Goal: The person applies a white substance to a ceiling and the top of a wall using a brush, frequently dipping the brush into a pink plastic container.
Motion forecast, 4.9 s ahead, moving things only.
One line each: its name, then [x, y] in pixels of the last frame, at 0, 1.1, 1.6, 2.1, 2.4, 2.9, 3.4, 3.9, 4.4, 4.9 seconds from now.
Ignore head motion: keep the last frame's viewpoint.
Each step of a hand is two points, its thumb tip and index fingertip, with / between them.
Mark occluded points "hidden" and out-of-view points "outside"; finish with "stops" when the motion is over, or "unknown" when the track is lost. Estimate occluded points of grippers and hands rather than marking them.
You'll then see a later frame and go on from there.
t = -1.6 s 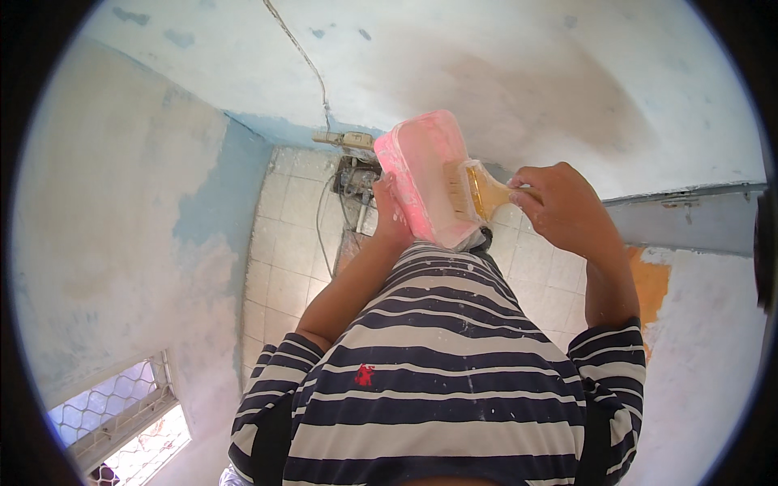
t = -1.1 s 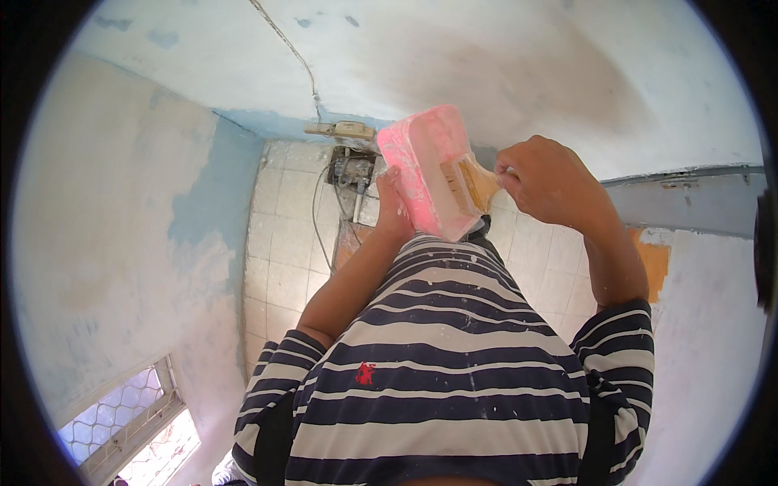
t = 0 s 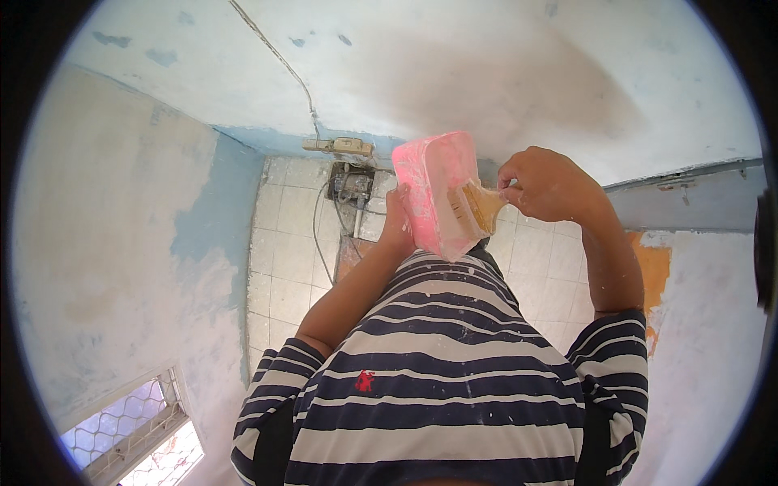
pink plastic container: [438, 192] [434, 177] [411, 209] [395, 255] [399, 257] [405, 235] [403, 247] [391, 270] [390, 259] [401, 250]
wide paintbrush with red-tipped handle: [484, 205] [529, 146] [512, 113] [471, 158] [475, 160] [517, 106] [491, 141] [470, 163] [481, 149] [561, 90]
left hand: [403, 180]/[431, 173] [398, 170]/[423, 155] [376, 208]/[395, 197] [357, 261]/[378, 247] [360, 266]/[382, 248] [361, 243]/[389, 224] [356, 256]/[387, 235] [360, 277]/[376, 263] [356, 258]/[375, 250] [365, 251]/[387, 236]
right hand: [510, 188]/[512, 186] [538, 185]/[535, 173] [506, 134]/[509, 129] [469, 172]/[468, 171] [472, 170]/[471, 173] [517, 127]/[513, 130] [483, 157]/[483, 152] [468, 176]/[465, 176] [483, 159]/[477, 165] [560, 117]/[547, 118]

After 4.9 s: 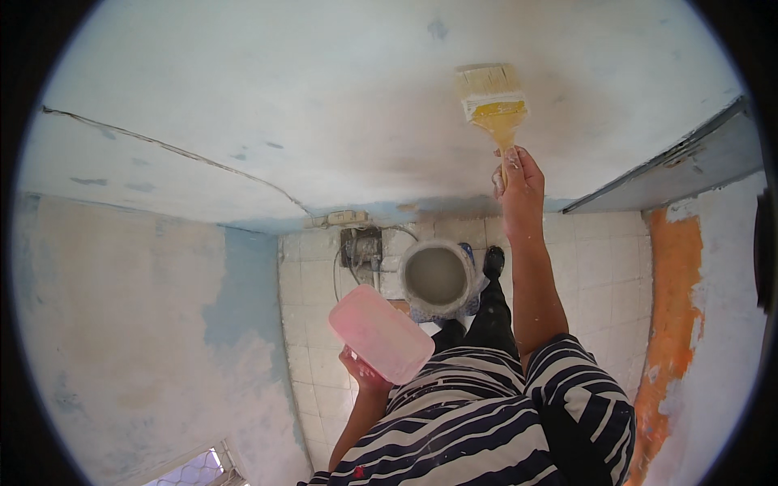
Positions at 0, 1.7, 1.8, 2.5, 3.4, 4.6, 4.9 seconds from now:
pink plastic container: [381, 334] [373, 344] [374, 344] [384, 328] [387, 294] [392, 299] [435, 309]
wide paintbrush with red-tipped handle: [497, 117] [453, 187] [453, 186] [475, 174] [526, 66] [488, 292] [502, 355]
left hand: [345, 343]/[367, 322] [341, 357]/[359, 337] [341, 358]/[359, 337] [350, 339]/[370, 324] [349, 307]/[370, 283] [342, 310]/[372, 276] [383, 315]/[419, 284]
right hand: [506, 152]/[491, 158] [451, 197]/[448, 200] [452, 196]/[449, 200] [477, 192]/[475, 189] [537, 109]/[520, 108] [548, 342]/[553, 322] [578, 375]/[574, 363]

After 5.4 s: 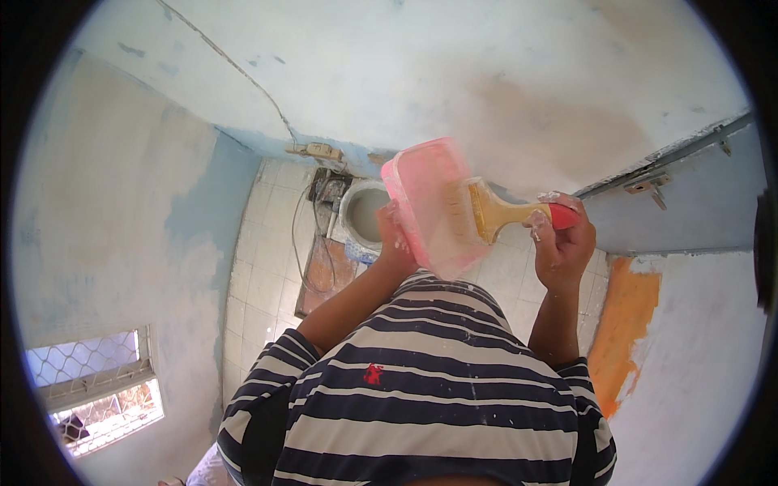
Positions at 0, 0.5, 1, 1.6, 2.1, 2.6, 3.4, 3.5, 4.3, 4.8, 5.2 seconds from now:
pink plastic container: [433, 205] [439, 216] [441, 202] [437, 201] [436, 198] [434, 195] [420, 198] [418, 199] [372, 190] [342, 176] [298, 189]
wide paintbrush with red-tipped handle: [496, 213] [480, 200] [491, 209] [501, 202] [508, 232] [498, 233] [464, 236] [461, 235] [388, 185] [464, 177] [454, 192]
left hand: [395, 197]/[431, 184] [408, 209]/[430, 194] [404, 194]/[432, 180] [396, 192]/[424, 178] [397, 192]/[427, 177] [388, 194]/[423, 176] [381, 198]/[414, 182] [382, 200]/[411, 187] [341, 181]/[372, 173] [309, 167]/[336, 159] [264, 175]/[300, 166]
right hand: [533, 217]/[540, 201] [491, 207]/[498, 191] [499, 214]/[495, 204] [520, 206]/[516, 195] [520, 234]/[529, 232] [498, 238]/[515, 230] [458, 248]/[477, 234] [453, 247]/[473, 234] [406, 194]/[416, 185] [479, 195]/[482, 199] [460, 196]/[459, 196]

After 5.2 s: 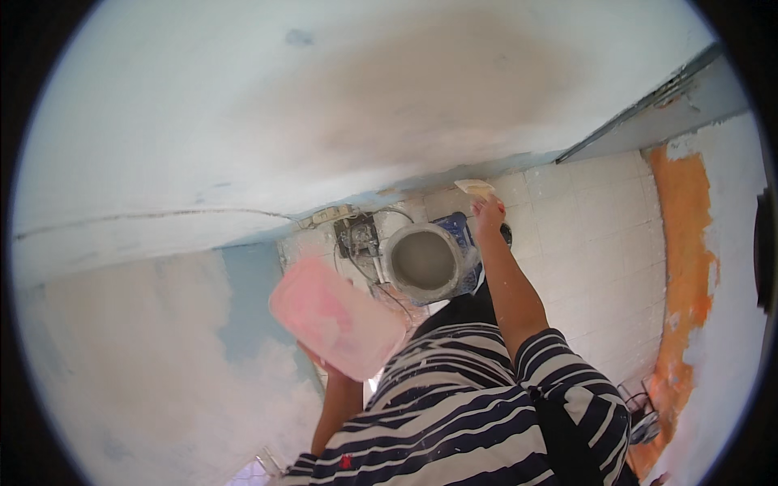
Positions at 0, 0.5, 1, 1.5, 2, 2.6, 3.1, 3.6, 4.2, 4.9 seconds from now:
pink plastic container: [337, 317] [338, 345] [348, 338] [354, 352] [357, 349] [362, 340] [371, 334] [343, 315] [334, 321] [342, 314]
wide paintbrush with red-tipped handle: [480, 191] [463, 154] [473, 119] [471, 183] [475, 123] [470, 164] [471, 155] [520, 4] [455, 91] [421, 85]
left hand: [296, 332]/[322, 287] [305, 365]/[320, 316] [313, 361]/[334, 312] [324, 361]/[344, 324] [323, 368]/[338, 325] [327, 356]/[343, 317] [333, 357]/[352, 310] [313, 335]/[326, 307] [304, 341]/[315, 310] [312, 330]/[321, 301]
right hand: [489, 192]/[487, 191] [471, 161]/[472, 158] [490, 148]/[487, 133] [480, 188]/[477, 187] [493, 150]/[493, 139] [481, 174]/[480, 170] [479, 161]/[479, 159] [567, 69]/[551, 44] [475, 93]/[475, 98] [459, 106]/[437, 103]

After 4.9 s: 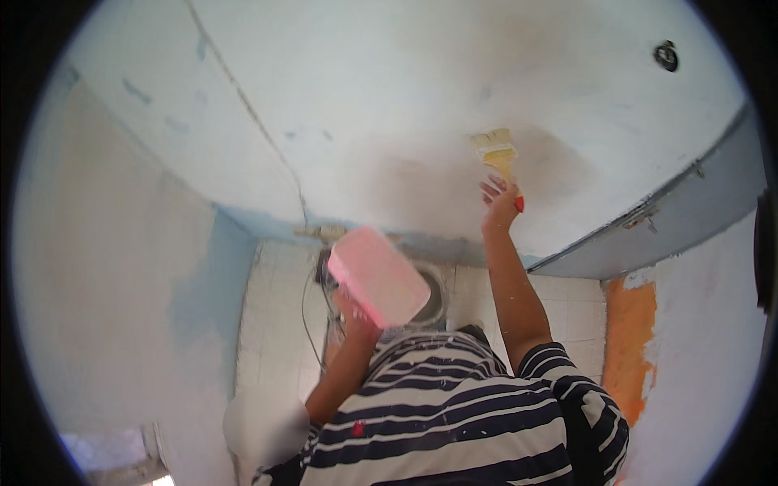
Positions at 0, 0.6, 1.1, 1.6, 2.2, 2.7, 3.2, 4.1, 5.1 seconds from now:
pink plastic container: [378, 277] [473, 271] [529, 269] [544, 278] [489, 283] [442, 270] [415, 266] [418, 285] [396, 274]
wide paintbrush with red-tipped handle: [498, 159] [591, 228] [593, 282] [588, 296] [551, 308] [492, 305] [475, 290] [456, 310] [458, 302]
left hand: [345, 278]/[364, 261] [436, 267]/[462, 253] [506, 266]/[524, 253] [504, 285]/[535, 261] [456, 288]/[477, 270] [410, 269]/[433, 259] [386, 261]/[413, 248] [385, 283]/[406, 270] [362, 275]/[383, 260]
right hand: [515, 179]/[499, 174] [615, 259]/[595, 242] [611, 283]/[607, 275] [595, 295]/[596, 289] [553, 312]/[560, 304] [495, 310]/[505, 300] [503, 291]/[494, 289] [469, 314]/[473, 308] [485, 305]/[482, 300]

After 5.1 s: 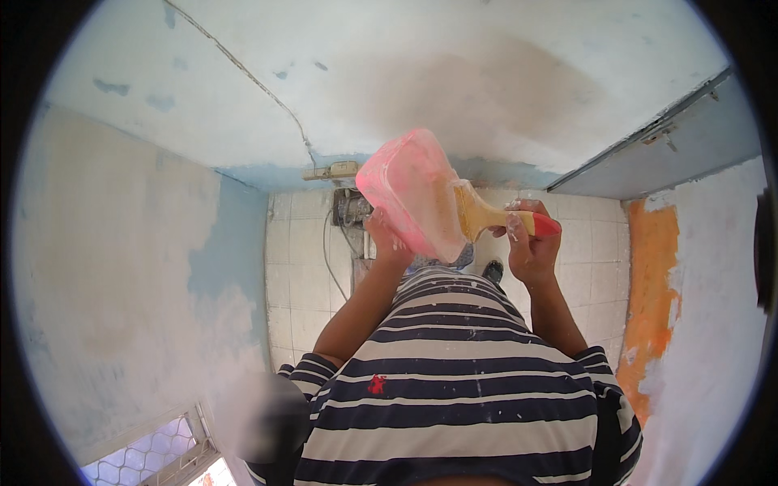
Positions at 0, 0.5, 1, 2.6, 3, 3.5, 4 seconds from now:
pink plastic container: [411, 194] [423, 187] [426, 171] [423, 181] [415, 198] [404, 190] [395, 196]
wide paintbrush with red-tipped handle: [481, 214] [515, 182] [537, 181] [552, 97] [525, 129] [498, 154] [557, 113]
left hand: [375, 200]/[395, 182] [392, 186]/[410, 167] [391, 171]/[410, 156] [396, 179]/[415, 165] [390, 194]/[407, 182] [382, 190]/[395, 175] [369, 196]/[384, 182]
right hand: [511, 214]/[507, 210] [554, 201]/[552, 202] [564, 202]/[557, 197] [559, 123]/[548, 120] [523, 150]/[517, 149] [501, 169]/[495, 174] [556, 142]/[550, 137]

